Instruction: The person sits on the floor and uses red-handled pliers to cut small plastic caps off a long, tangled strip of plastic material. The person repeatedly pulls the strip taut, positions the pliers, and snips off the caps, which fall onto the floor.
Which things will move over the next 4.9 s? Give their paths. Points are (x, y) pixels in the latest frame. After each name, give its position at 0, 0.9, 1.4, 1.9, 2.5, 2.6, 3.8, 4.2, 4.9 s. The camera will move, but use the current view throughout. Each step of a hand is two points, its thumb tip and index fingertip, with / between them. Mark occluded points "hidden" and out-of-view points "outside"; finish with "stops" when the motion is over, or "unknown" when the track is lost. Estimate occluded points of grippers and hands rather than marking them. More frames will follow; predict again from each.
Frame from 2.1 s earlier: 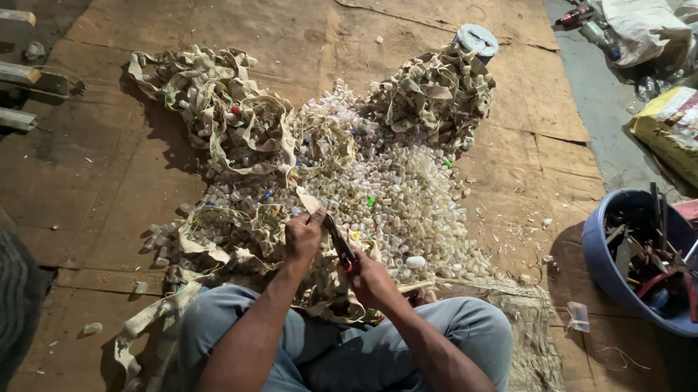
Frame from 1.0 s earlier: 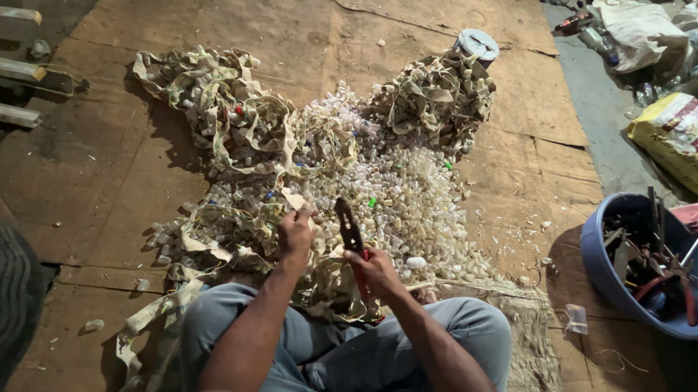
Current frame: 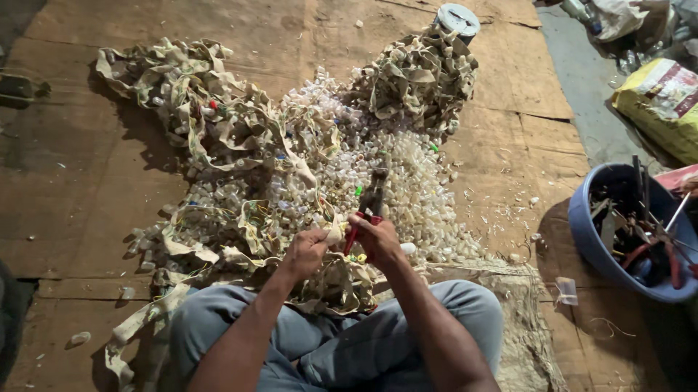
red-handled pliers: (370, 207) (363, 208) (371, 221) (350, 224) (339, 236) (338, 235) (338, 234) (342, 235) (334, 225)
long tangled beige strip: (323, 212) (320, 207) (292, 200) (273, 195) (286, 196) (285, 196) (290, 193) (275, 192) (250, 199)
left hand: (326, 241)/(339, 239) (328, 226)/(329, 227) (313, 212)/(311, 212) (289, 203)/(289, 205) (297, 204)/(298, 200) (299, 203)/(298, 200) (302, 208)/(301, 207) (285, 202)/(291, 207) (273, 203)/(278, 201)
right hand: (354, 217)/(352, 217) (346, 224)/(350, 218) (362, 225)/(356, 226) (331, 242)/(327, 241) (356, 261)/(349, 251) (355, 263)/(348, 249) (338, 246)/(346, 256) (334, 244)/(335, 261) (328, 241)/(326, 250)

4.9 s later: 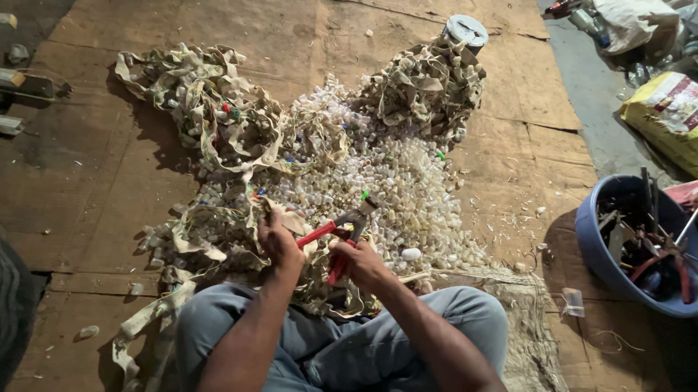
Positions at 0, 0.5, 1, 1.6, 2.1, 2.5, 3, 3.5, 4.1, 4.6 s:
red-handled pliers: (344, 230) (369, 225) (358, 234) (341, 242) (352, 235) (369, 233) (354, 238) (352, 234) (348, 236) (365, 230)
long tangled beige strip: (262, 201) (303, 198) (302, 200) (301, 198) (317, 194) (315, 195) (315, 195) (314, 193) (311, 198) (318, 206)
left hand: (285, 206)/(289, 204) (312, 223)/(319, 211) (304, 217)/(295, 209) (303, 214)/(306, 218) (316, 217)/(316, 216) (319, 217)/(316, 211) (320, 217)/(317, 213) (326, 223)/(323, 217) (304, 207)/(303, 206) (321, 227)/(318, 223)
right hand: (338, 245)/(335, 254) (364, 250)/(349, 234) (358, 263)/(341, 245) (347, 273)/(332, 254) (349, 264)/(337, 247) (377, 257)/(372, 228) (373, 268)/(363, 227) (368, 263)/(364, 225) (339, 251)/(347, 263) (355, 229)/(346, 245)

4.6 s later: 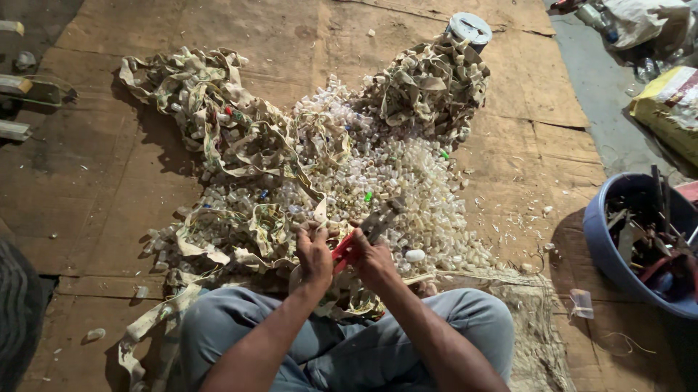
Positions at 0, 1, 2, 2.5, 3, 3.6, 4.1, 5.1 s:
red-handled pliers: (366, 231) (368, 229) (355, 244) (363, 239) (357, 237) (351, 240) (350, 239) (364, 233)
left hand: (323, 228)/(320, 224) (316, 228)/(319, 225) (328, 248)/(332, 243) (313, 214)/(317, 221) (321, 217)/(316, 216) (327, 222)/(318, 215) (319, 223)/(318, 214) (319, 228)/(324, 224)
right hand: (356, 230)/(347, 245) (363, 246)/(352, 236) (353, 267)/(343, 251) (372, 262)/(361, 228) (370, 266)/(367, 225) (365, 267)/(360, 227) (352, 254)/(357, 238) (360, 229)/(349, 240)

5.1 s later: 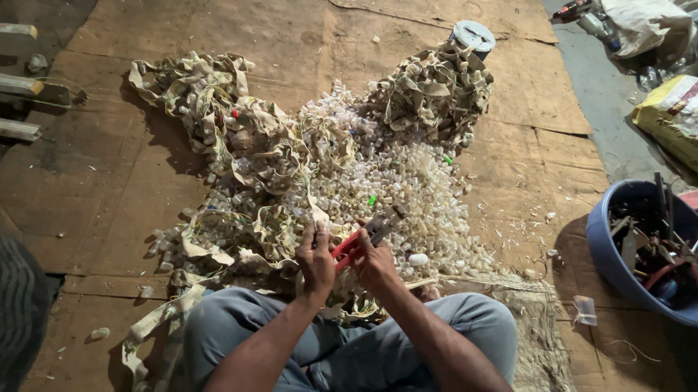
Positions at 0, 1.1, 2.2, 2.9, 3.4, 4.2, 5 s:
red-handled pliers: (366, 235) (357, 234) (352, 241) (350, 240) (358, 239) (370, 232) (389, 223)
long tangled beige strip: (317, 211) (325, 215) (315, 206) (316, 205) (304, 200) (327, 213) (311, 207)
left hand: (322, 230)/(327, 225) (323, 226)/(335, 230) (320, 217)/(320, 227) (326, 223)/(321, 223) (298, 210)/(306, 212) (320, 224)/(326, 225) (309, 216)/(306, 218)
right hand: (363, 231)/(352, 242) (360, 261)/(353, 254) (365, 269)/(363, 233) (357, 262)/(359, 237) (351, 243)/(354, 261) (367, 226)/(359, 244) (384, 232)/(378, 232)

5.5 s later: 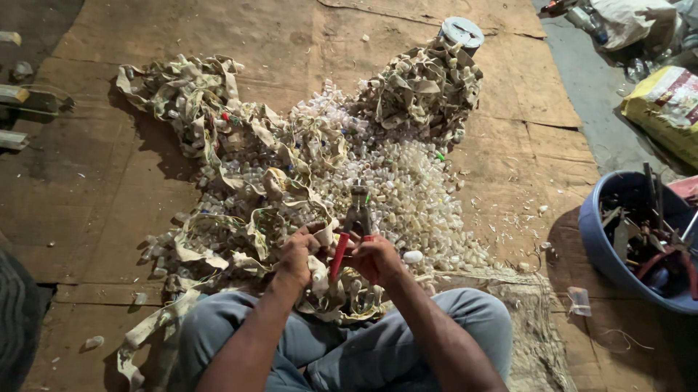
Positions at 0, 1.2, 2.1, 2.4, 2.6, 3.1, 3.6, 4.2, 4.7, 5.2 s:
red-handled pliers: (357, 228) (369, 229) (379, 228) (359, 232) (354, 239) (348, 242) (343, 240) (359, 228) (365, 223) (353, 231)
long tangled beige strip: (322, 223) (302, 215) (286, 211) (291, 208) (293, 210) (299, 214) (297, 212) (302, 222) (288, 206) (295, 211)
left hand: (315, 244)/(322, 227) (321, 226)/(319, 220) (299, 218)/(300, 216) (306, 220)/(307, 214) (310, 218)/(308, 211) (316, 223)/(318, 213) (309, 221)/(311, 213) (316, 232)/(321, 227) (301, 217)/(310, 220) (310, 226)/(302, 218)
right hand: (360, 251)/(345, 238) (368, 245)/(355, 234) (375, 240)/(371, 233) (368, 270)/(357, 238) (376, 269)/(361, 231) (364, 268)/(351, 232) (343, 256)/(349, 263) (349, 229)/(341, 240) (358, 238)/(355, 239) (353, 259)/(340, 239)

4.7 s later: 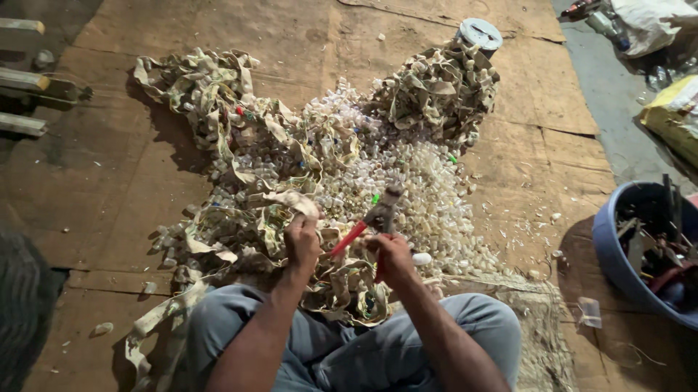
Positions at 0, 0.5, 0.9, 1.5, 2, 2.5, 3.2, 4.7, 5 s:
red-handled pliers: (375, 222) (364, 230) (360, 230) (363, 235) (354, 237) (356, 238) (351, 241) (378, 231) (361, 237)
long tangled beige strip: (299, 203) (305, 207) (317, 211) (304, 202) (310, 203) (315, 209) (310, 203) (305, 206) (315, 204)
left hand: (311, 214)/(320, 217) (321, 223)/(312, 215) (338, 226)/(340, 227) (319, 212)/(314, 213) (327, 216)/(321, 216) (328, 214)/(324, 219) (322, 217)/(318, 214) (305, 215)/(305, 215) (322, 213)/(326, 223)
right hand: (368, 236)/(365, 238) (363, 258)/(351, 237) (356, 256)/(350, 244) (377, 255)/(372, 227) (370, 265)/(363, 233) (378, 261)/(373, 228) (351, 255)/(353, 259) (383, 248)/(377, 211) (377, 252)/(368, 222)

